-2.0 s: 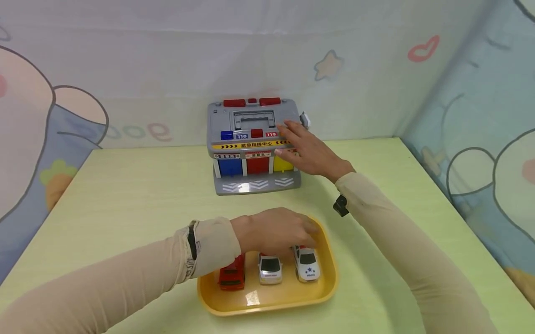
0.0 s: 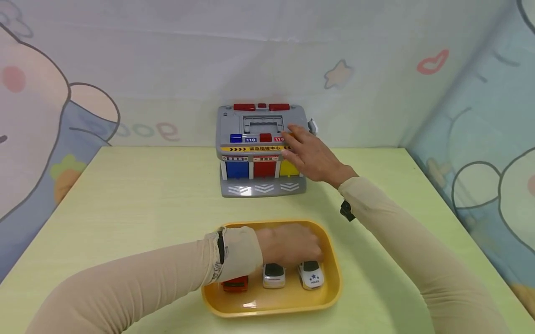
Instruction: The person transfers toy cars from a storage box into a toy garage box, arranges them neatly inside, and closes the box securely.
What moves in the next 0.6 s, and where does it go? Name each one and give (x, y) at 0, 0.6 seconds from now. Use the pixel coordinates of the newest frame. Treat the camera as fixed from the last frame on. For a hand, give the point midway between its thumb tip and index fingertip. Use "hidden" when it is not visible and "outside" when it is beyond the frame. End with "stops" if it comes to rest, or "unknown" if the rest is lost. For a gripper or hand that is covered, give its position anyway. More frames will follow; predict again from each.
right hand: (279, 144) (254, 148)

